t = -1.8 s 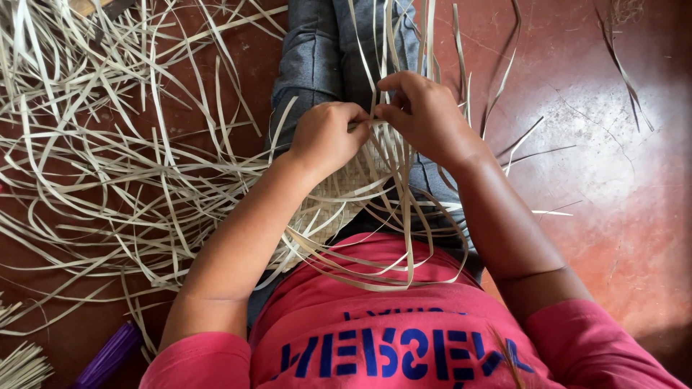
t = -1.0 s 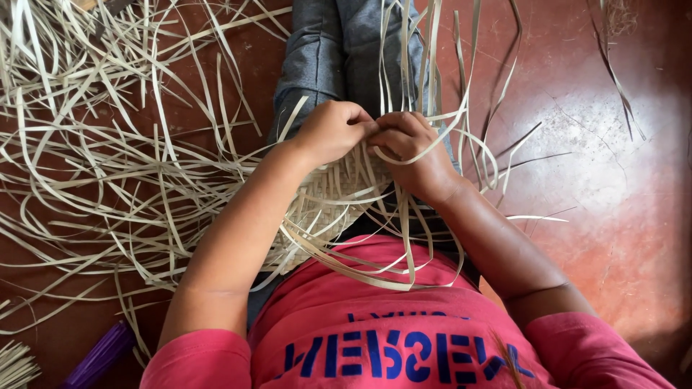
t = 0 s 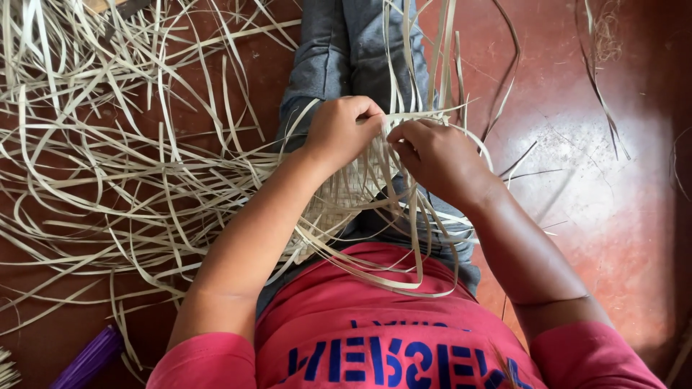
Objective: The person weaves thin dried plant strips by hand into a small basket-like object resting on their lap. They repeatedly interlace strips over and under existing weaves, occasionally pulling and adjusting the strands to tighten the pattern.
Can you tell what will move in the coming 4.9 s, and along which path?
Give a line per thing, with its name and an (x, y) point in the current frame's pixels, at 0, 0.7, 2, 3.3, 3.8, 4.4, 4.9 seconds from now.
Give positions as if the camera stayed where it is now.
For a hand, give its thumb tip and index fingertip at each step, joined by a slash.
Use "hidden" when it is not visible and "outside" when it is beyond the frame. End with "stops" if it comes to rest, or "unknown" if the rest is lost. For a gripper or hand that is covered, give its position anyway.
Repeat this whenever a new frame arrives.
left hand: (383, 119)/(380, 124) (387, 122)/(383, 124) (378, 130)/(373, 136) (381, 133)/(376, 134) (388, 129)/(370, 139) (391, 125)/(377, 134) (394, 129)/(378, 137)
right hand: (397, 143)/(395, 142) (403, 133)/(403, 133) (387, 98)/(406, 106) (419, 155)/(428, 149) (396, 162)/(404, 163) (431, 121)/(419, 112) (400, 108)/(415, 125)

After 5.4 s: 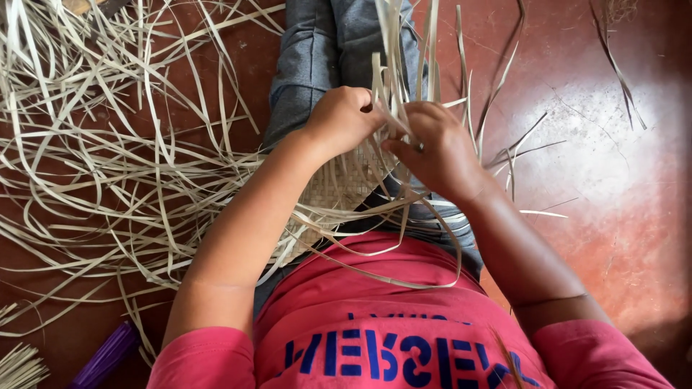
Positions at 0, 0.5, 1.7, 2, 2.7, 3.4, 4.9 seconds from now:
partly woven straw basket: (346, 178) (347, 172) (352, 172) (343, 175) (338, 171) (333, 174) (341, 178)
left hand: (388, 117)/(369, 129) (385, 112)/(374, 123) (376, 111)/(368, 127) (385, 109)/(383, 105) (385, 98)/(371, 115) (362, 96)/(367, 102) (386, 103)/(378, 104)
right hand: (387, 140)/(400, 134) (403, 157)/(413, 146) (426, 49)/(418, 57) (400, 105)/(397, 105) (389, 86)/(401, 83) (378, 139)/(394, 138) (405, 78)/(399, 90)

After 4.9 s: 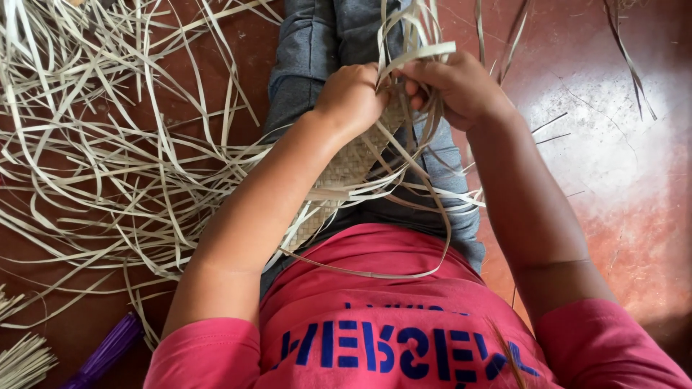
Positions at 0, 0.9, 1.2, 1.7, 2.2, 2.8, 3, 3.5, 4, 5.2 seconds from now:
left hand: (391, 91)/(383, 92) (397, 95)/(387, 99) (396, 90)/(393, 96) (394, 95)/(392, 105) (387, 77)/(380, 88) (390, 77)/(392, 87) (389, 87)/(384, 100) (395, 88)/(381, 98) (395, 91)/(391, 102) (399, 89)/(397, 101)
right hand: (412, 65)/(406, 77) (395, 73)/(407, 72) (391, 88)/(407, 85) (392, 115)/(399, 102) (395, 117)/(426, 131) (412, 66)/(404, 68) (425, 40)/(421, 39) (409, 71)/(418, 96) (410, 91)/(420, 93) (404, 106)/(412, 98)

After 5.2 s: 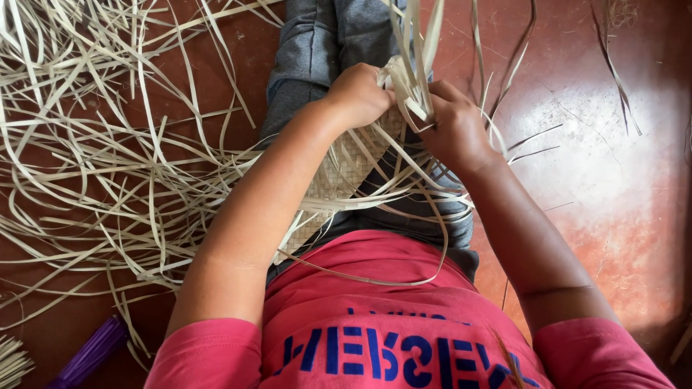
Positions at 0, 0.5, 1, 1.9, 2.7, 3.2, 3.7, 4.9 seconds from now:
left hand: (401, 94)/(398, 106) (394, 100)/(378, 106) (405, 90)/(392, 82) (407, 94)/(397, 106) (399, 88)/(388, 102) (394, 89)/(384, 101) (401, 97)/(398, 98) (399, 88)/(383, 102)
right hand: (405, 111)/(412, 104) (433, 105)/(440, 89) (417, 130)/(419, 139) (410, 127)/(434, 133) (419, 131)/(413, 111) (414, 139)/(414, 122) (417, 69)/(412, 73) (417, 101)/(415, 94)

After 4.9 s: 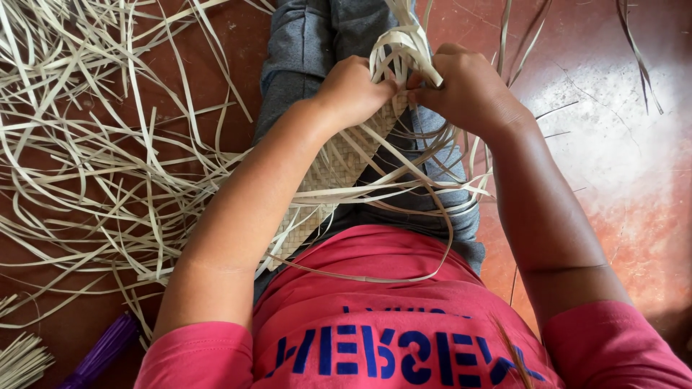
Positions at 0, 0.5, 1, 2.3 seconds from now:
left hand: (397, 83)/(379, 99) (403, 101)/(391, 107) (404, 94)/(395, 100) (403, 82)/(397, 87)
right hand: (416, 96)/(414, 88) (412, 101)/(427, 84) (408, 90)/(416, 86) (436, 81)/(420, 68)

